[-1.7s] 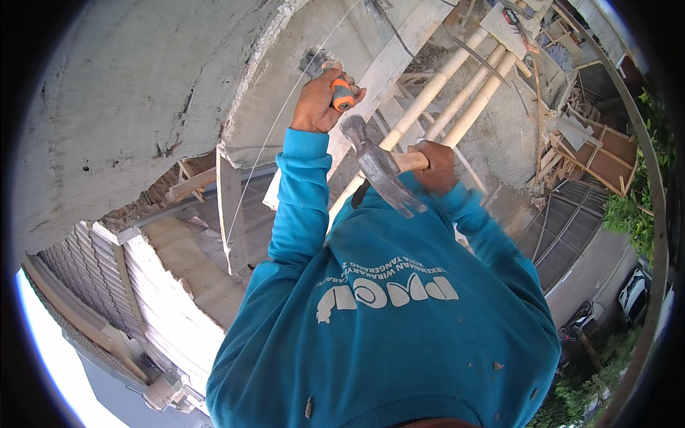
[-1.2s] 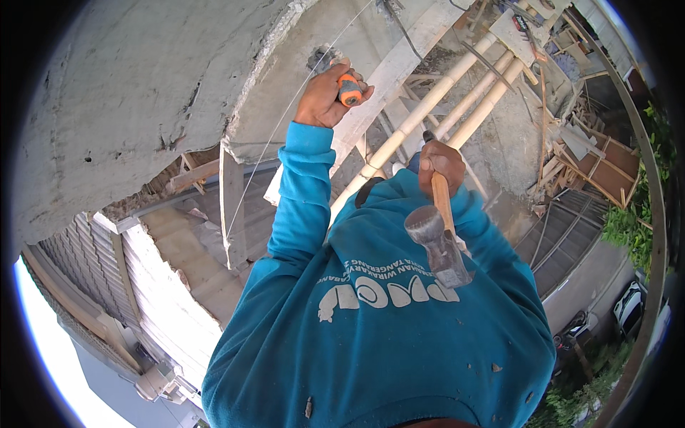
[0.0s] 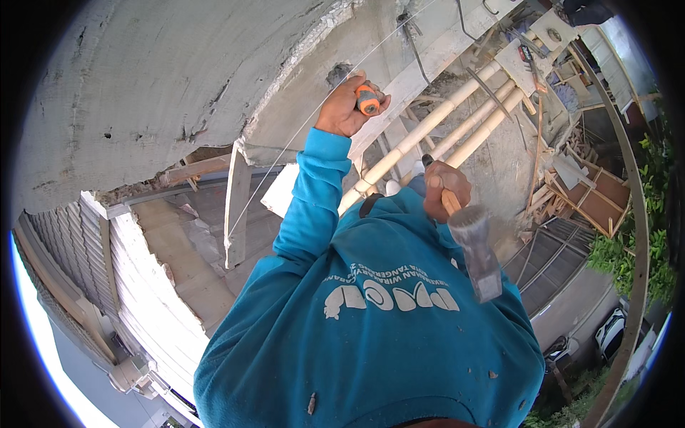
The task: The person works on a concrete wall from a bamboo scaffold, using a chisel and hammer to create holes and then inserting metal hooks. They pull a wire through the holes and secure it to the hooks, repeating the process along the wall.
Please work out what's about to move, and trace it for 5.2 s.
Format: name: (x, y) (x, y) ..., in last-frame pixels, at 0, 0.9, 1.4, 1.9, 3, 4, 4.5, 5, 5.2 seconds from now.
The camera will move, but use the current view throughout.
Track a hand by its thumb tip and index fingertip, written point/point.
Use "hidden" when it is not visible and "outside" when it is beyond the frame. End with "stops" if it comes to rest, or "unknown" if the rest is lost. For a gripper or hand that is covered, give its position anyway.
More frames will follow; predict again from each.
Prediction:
claw hammer with black grip: (460, 219) (484, 225) (425, 149) (420, 131) (419, 170) (359, 231) (358, 236) (368, 229) (365, 229)
orange-handled chisel: (364, 97) (367, 87) (370, 82) (367, 86) (390, 197) (382, 225) (380, 232) (388, 209) (387, 208)
left hand: (358, 74)/(365, 81) (357, 67)/(365, 73) (358, 66)/(367, 72) (357, 66)/(365, 72) (395, 182)/(397, 186) (349, 237)/(353, 236) (378, 226)/(385, 231) (393, 209)/(389, 210) (393, 211)/(391, 211)
right hand: (417, 173)/(424, 170) (424, 161)/(428, 173) (423, 162)/(424, 164) (418, 150)/(420, 161) (433, 175)/(440, 167) (365, 228)/(363, 221) (363, 218)/(356, 218) (364, 209)/(358, 214) (357, 209)/(353, 215)

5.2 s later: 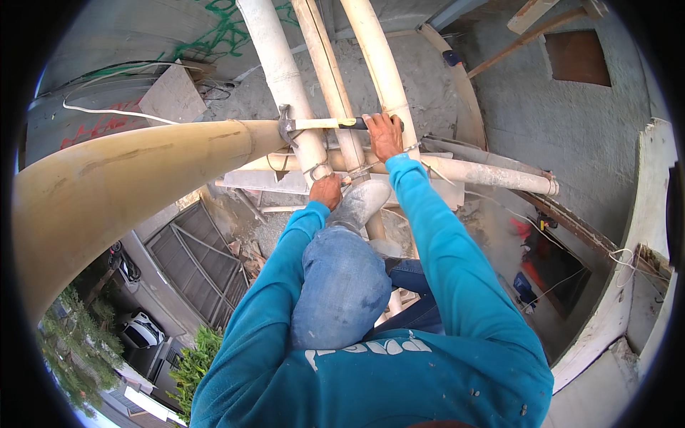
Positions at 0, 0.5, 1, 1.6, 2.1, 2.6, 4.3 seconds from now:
orange-handled chisel: (345, 180) (340, 184) (305, 222) outside hidden hidden hidden
left hand: (336, 188)/(337, 183) (334, 193)/(327, 192) (307, 270)/(298, 255) outside unknown
right hand: (372, 131)/(366, 116) (415, 201)/(421, 182) (448, 282)/(444, 258) outside (448, 409)/(447, 404) (417, 425)/(416, 427) outside

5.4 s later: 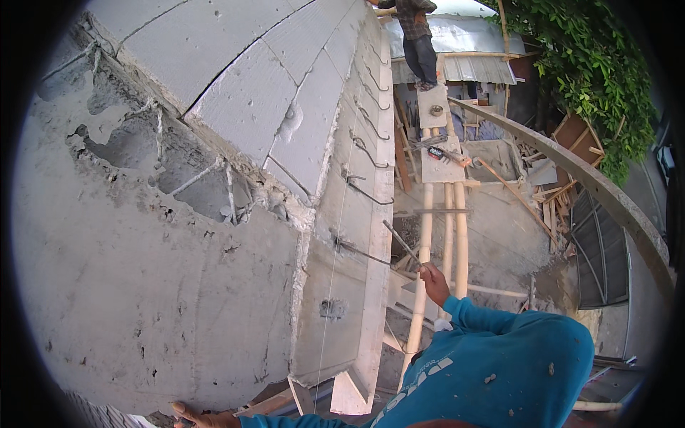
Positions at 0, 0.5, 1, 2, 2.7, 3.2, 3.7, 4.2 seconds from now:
orange-handled chisel: (187, 422) (180, 418) (182, 425) (179, 426) hidden hidden (178, 427) (274, 423)
bent metal rebar hook: (405, 245) (401, 264) (369, 320) (354, 313) (355, 316) (358, 316) (364, 308) (367, 310)
left hand: (176, 402)/(171, 402) (173, 401)/(170, 404) (187, 402)/(167, 420) (178, 404)/(155, 406) (175, 412)/(150, 411) (173, 415)/(151, 418) (187, 416)/(166, 423) (255, 417)/(256, 414)
right hand: (422, 269)/(421, 272) (417, 284)/(416, 289) (385, 322)/(389, 328) (361, 313)/(369, 318) (359, 315)/(367, 322) (360, 314)/(369, 324) (364, 311)/(375, 320) (362, 306)/(374, 317)

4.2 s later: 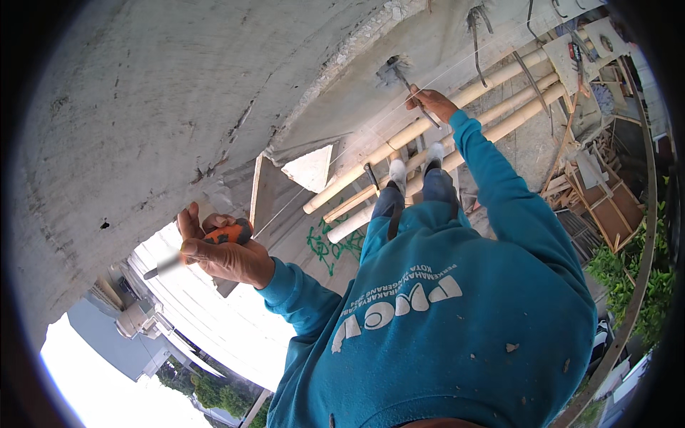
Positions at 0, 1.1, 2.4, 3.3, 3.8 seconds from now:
orange-handled chisel: (209, 244) (253, 178) (247, 175) (244, 174) (238, 184)
bent metal rebar hook: (412, 93) (406, 84) (391, 89) (400, 81) (398, 88)
left hand: (183, 248)/(186, 206) (248, 136)/(255, 146) (232, 141)/(238, 153) (238, 135)/(235, 145) (228, 146)/(203, 172)

